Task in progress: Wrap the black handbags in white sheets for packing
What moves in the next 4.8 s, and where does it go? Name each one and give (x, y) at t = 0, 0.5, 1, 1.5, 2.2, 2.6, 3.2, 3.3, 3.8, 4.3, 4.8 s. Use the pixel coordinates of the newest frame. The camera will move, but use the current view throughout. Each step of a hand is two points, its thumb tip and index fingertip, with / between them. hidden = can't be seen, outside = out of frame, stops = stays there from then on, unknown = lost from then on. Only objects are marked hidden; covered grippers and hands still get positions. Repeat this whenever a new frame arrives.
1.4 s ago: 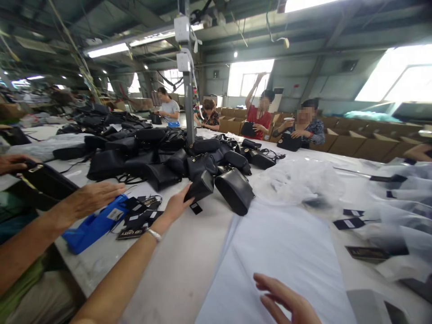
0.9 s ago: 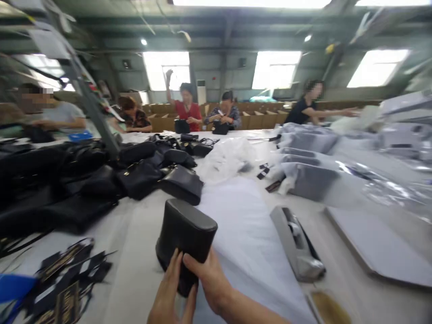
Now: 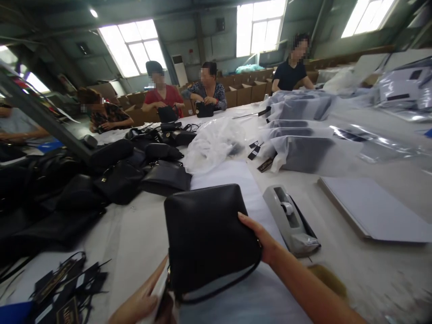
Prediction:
black handbag: (209, 238) (231, 189) (223, 193) (208, 207) (219, 203) (219, 204) (238, 215) (238, 215) (238, 215) (223, 207) (222, 209)
white wrapping sheet: (233, 243) (233, 243) (233, 243) (233, 243) (225, 232) (224, 231) (231, 232) stops
right hand: (236, 214)/(226, 223) (252, 188)/(246, 188) (247, 191)/(240, 191) (237, 198)/(229, 200) (237, 194)/(232, 196) (242, 204)/(244, 192) (330, 283)/(321, 268) (323, 294)/(319, 273) (331, 278)/(320, 264) (230, 180)/(227, 172) (224, 171)/(223, 169)

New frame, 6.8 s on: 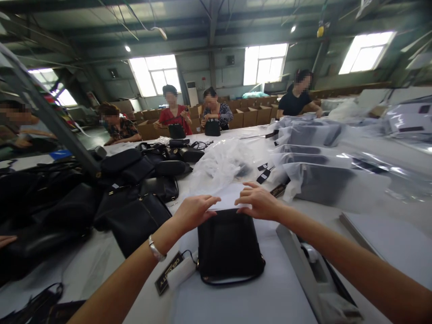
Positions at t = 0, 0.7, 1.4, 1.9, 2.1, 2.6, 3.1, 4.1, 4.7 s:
white wrapping sheet: (231, 257) (234, 282) (238, 293) (232, 289) (229, 269) (230, 249) (229, 246) (230, 244) (229, 241)
left hand: (215, 212)/(220, 202) (211, 243)/(216, 238) (227, 267)/(227, 241) (227, 265)/(226, 240) (224, 252)/(225, 237) (220, 246)/(219, 244) (215, 236)/(216, 238) (218, 225)/(217, 219) (226, 240)/(230, 229)
right hand: (238, 211)/(235, 206) (248, 237)/(239, 236) outside outside (259, 310)/(259, 310) (244, 234)/(244, 231) (247, 231)/(243, 231) (244, 223)/(245, 223) (249, 217)/(249, 212)

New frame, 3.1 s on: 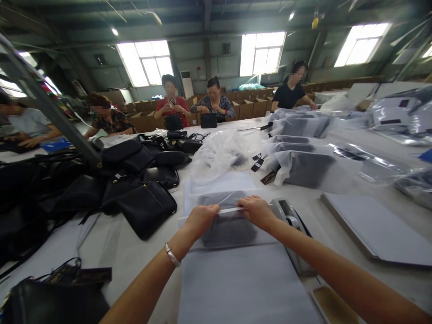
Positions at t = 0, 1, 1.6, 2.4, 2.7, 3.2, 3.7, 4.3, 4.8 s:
left hand: (215, 212)/(216, 215) (217, 204)/(216, 199) (224, 216)/(228, 208) (225, 215)/(226, 204) stops
right hand: (242, 208)/(239, 208) (240, 202)/(240, 202) (244, 197)/(244, 193) (312, 247)/(307, 249) (337, 266)/(327, 261) (342, 277)/(333, 275) (261, 211)/(263, 212) (233, 199)/(237, 191) (275, 193)/(275, 191)

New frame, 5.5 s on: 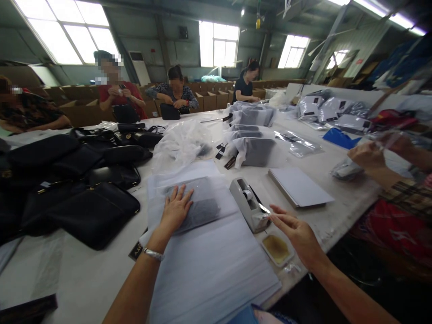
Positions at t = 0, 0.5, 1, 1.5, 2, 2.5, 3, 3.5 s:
black handbag: (193, 203) (193, 203) (193, 203) (193, 203) (193, 203) (193, 203) (186, 194) (188, 169)
white wrapping sheet: (194, 203) (195, 202) (190, 200) (183, 200) (184, 200) (187, 199) (184, 189) (190, 164)
left hand: (191, 201)/(192, 191) (191, 201)/(192, 191) (184, 196)/(184, 183) (174, 193)/(171, 178) (174, 194)/(172, 177) (180, 185)/(182, 177) (163, 173)/(165, 168) (169, 169)/(162, 164)
right hand: (271, 218)/(268, 218) (278, 224)/(275, 227) (232, 190)/(230, 192) (177, 192)/(183, 188) (179, 189)/(186, 180) (203, 206)/(196, 190) (209, 205)/(194, 188) (199, 165)/(200, 155)

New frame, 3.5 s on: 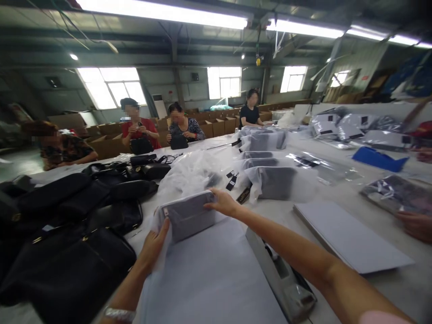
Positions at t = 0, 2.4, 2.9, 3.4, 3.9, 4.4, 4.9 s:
black handbag: (191, 216) (268, 178) stops
black handbag: hidden outside hidden hidden outside outside (196, 258)
white wrapping sheet: (191, 216) (268, 178) stops

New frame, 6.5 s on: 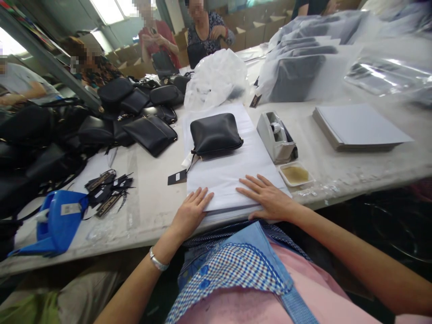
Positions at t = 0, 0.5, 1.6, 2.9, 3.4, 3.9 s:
stack of white sheets: (228, 164) (228, 166) (227, 161) (229, 177) (231, 187) (231, 187)
left hand: (209, 212)/(214, 195) (213, 227)/(214, 198) (210, 209)/(211, 193) (199, 220)/(212, 207) unknown
right hand: (251, 212)/(237, 188) (254, 206)/(238, 190) (260, 193)/(243, 187) (267, 208)/(247, 202) (269, 229)/(254, 221) (268, 196)/(258, 187)

